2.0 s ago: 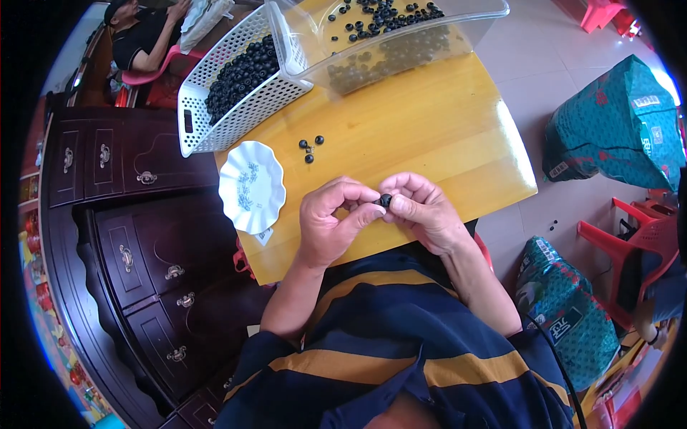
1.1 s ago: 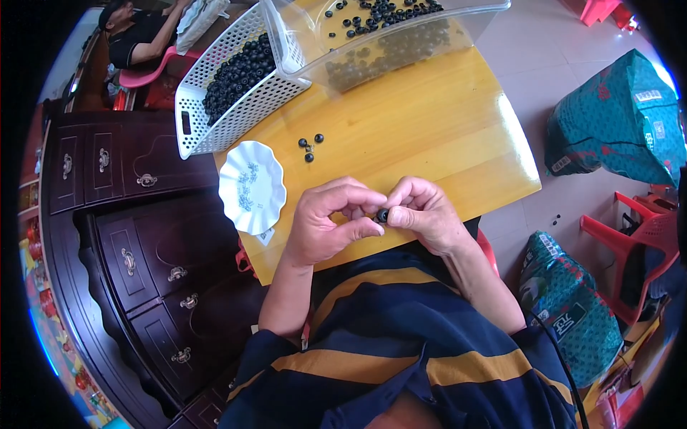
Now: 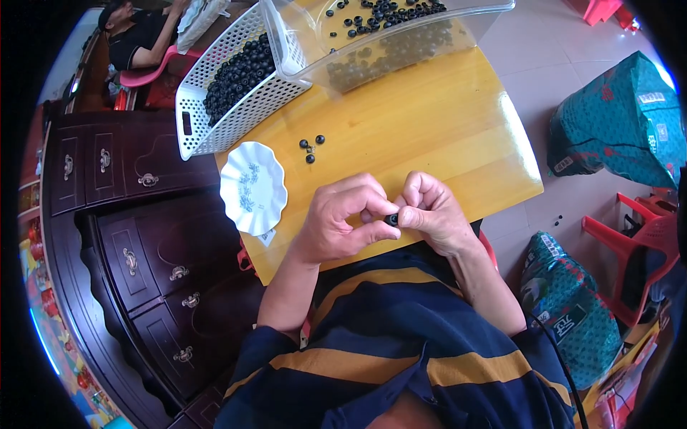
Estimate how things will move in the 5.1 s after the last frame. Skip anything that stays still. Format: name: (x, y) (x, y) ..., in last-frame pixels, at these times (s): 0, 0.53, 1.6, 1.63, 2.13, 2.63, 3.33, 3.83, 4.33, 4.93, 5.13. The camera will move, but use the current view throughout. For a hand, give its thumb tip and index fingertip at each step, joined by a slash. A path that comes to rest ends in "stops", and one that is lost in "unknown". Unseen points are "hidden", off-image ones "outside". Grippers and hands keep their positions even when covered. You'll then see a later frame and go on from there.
round black bead: (320, 139) (320, 139) (320, 139) (320, 139) (323, 140) (388, 201) (399, 191) (399, 191) (398, 194) (397, 201) (396, 200)
left hand: (402, 234)/(390, 216) (396, 226)/(398, 204) (246, 120)/(243, 105) (235, 112)/(231, 96) (324, 147)/(324, 131) (385, 203)/(390, 164) (312, 157)/(309, 145) (317, 155)/(314, 149) (367, 191)/(369, 186) (386, 208)/(386, 203) (387, 207)/(384, 200)
right hand: (397, 214)/(415, 203) (406, 206)/(419, 199) (390, 213)/(397, 208) (390, 212)/(396, 207) (390, 207)/(395, 203) (400, 188)/(391, 188) (406, 183)/(399, 182) (405, 189)/(398, 183) (400, 200)/(397, 181) (397, 210)/(401, 191) (400, 203)/(403, 193)

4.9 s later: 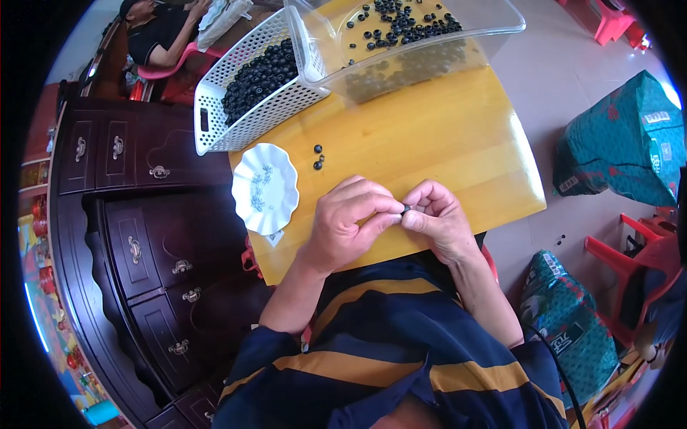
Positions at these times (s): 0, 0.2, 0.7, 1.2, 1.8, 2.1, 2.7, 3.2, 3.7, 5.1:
clear plastic bin: (399, 39) (399, 39) (399, 39) (399, 39) (399, 39) (399, 39) (399, 39) (399, 39) (399, 39) (395, 14)
round black bead: (406, 209) (404, 208) (394, 225) (403, 207) (403, 203) (405, 201) (402, 207) (400, 227) (381, 216) hidden
small black bead insert: (322, 158) (322, 158) (322, 158) (322, 157) (351, 175) (392, 198) (397, 208) hidden hidden hidden
left hand: (395, 216)/(395, 210) (395, 215)/(393, 208) (395, 238)/(383, 224) (317, 162)/(309, 155) (350, 179)/(346, 175) (388, 203)/(385, 197) (398, 216)/(391, 206) (402, 247)/(407, 217) (383, 223)/(381, 208) (393, 6)/outside
right hand: (405, 218)/(410, 201) (408, 212)/(411, 202) (402, 227)/(402, 220) (411, 207)/(403, 197) (410, 202)/(403, 192) (412, 200)/(407, 190) (410, 206)/(406, 198) (406, 225)/(409, 208) (404, 225)/(404, 209) (496, 104)/(518, 74)

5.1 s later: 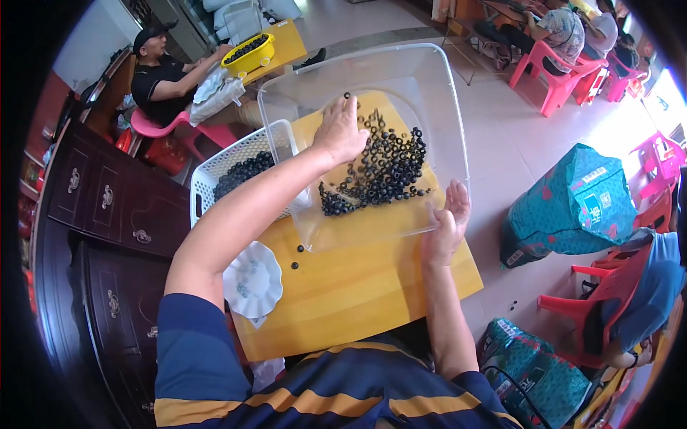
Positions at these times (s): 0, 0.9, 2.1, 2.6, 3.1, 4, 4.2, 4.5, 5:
handful of black beads: hidden hidden (424, 181) (422, 180) (410, 150) (323, 258) (340, 259) stops
left hand: (366, 130)/(351, 98) (413, 185)/(419, 146) (429, 192)/(430, 166) (429, 184)/(424, 174) (424, 151)/(415, 157) (333, 248)/(335, 259) (341, 254)/(333, 258) (347, 261)/(338, 260) (351, 271)/(339, 248)
right hand: (440, 213)/(460, 185) (432, 213)/(457, 184) (439, 209)/(457, 182) (440, 204)/(457, 178) (441, 201)/(459, 177) (449, 179)/(462, 160) (450, 182)/(464, 163) (454, 181)/(466, 163) (454, 175)/(466, 160)

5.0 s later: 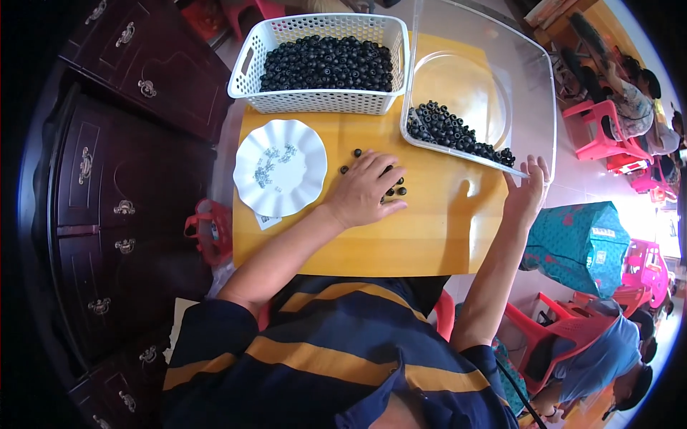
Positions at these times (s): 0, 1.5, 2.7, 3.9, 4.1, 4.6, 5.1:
clear plastic bin: (478, 88) (472, 95) (488, 105) (490, 107) stops
left hand: (400, 200)/(402, 171) (285, 206)/(280, 190) (496, 137)/(504, 141) (458, 131)/(475, 147) (459, 140)/(478, 155) (464, 148)/(472, 150) (478, 148)/(479, 144)
right hand: (534, 163)/(539, 157) (539, 158)/(540, 152) (516, 181)/(530, 168) (510, 185)/(524, 171) (510, 184)/(524, 171) (512, 182)/(526, 170) (514, 181)/(526, 170)

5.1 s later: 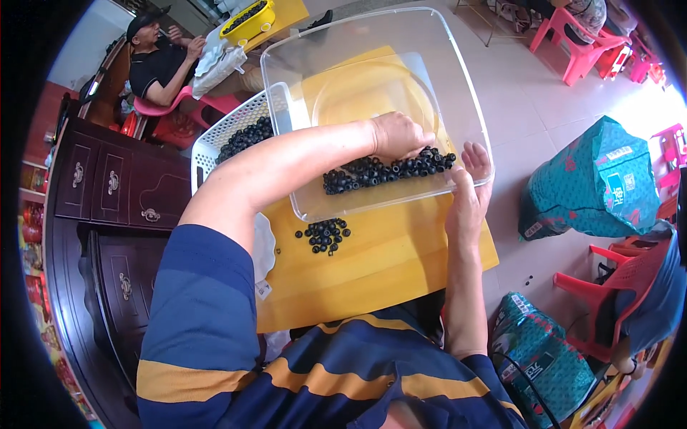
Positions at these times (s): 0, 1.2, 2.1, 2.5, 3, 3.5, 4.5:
handful of black beads: (413, 148) (308, 229) (327, 236) (320, 245) stops
left hand: (420, 148)/(421, 143) (313, 229)/(308, 227) (333, 239)/(325, 222) (305, 274)/(305, 275) (295, 280)/(286, 264) (292, 280)/(286, 269) (238, 258)/(239, 261)
right hand: (459, 167)/(476, 145) (496, 164)/(512, 155) (406, 243)/(406, 229) (401, 247)/(399, 233) (401, 256)/(399, 242) (399, 252)/(396, 240) (291, 249)/(294, 237)

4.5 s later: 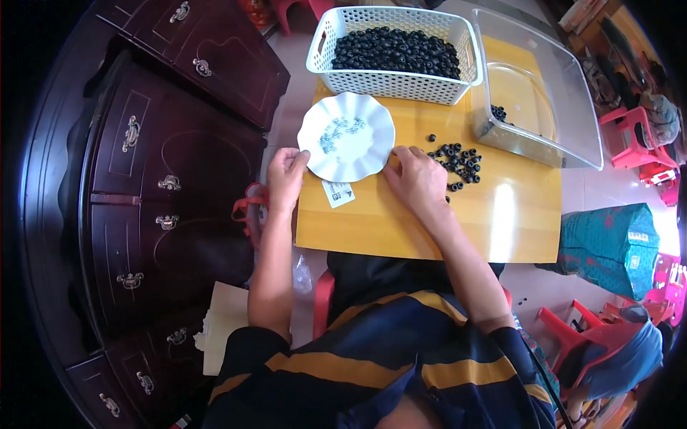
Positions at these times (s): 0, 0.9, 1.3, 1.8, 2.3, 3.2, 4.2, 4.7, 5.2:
white scalloped dish: (347, 137) (347, 140) (347, 140) (347, 139) (347, 141) (363, 166) stops
left hand: (307, 153)/(303, 157) (310, 161)/(306, 173) (312, 164)/(309, 176) (315, 158)/(310, 168) (316, 161)/(316, 175) (282, 198)/(282, 196) (351, 178)/(350, 177) (368, 185)/(366, 183) (414, 214)/(416, 208)
right hand: (388, 168)/(396, 157) (418, 181)/(424, 184) (440, 170)/(441, 166) (419, 158)/(417, 150) (441, 188)/(435, 176) (607, 278)/(608, 272) (457, 201)/(457, 191) (450, 198)/(453, 191) (456, 199)/(461, 192)

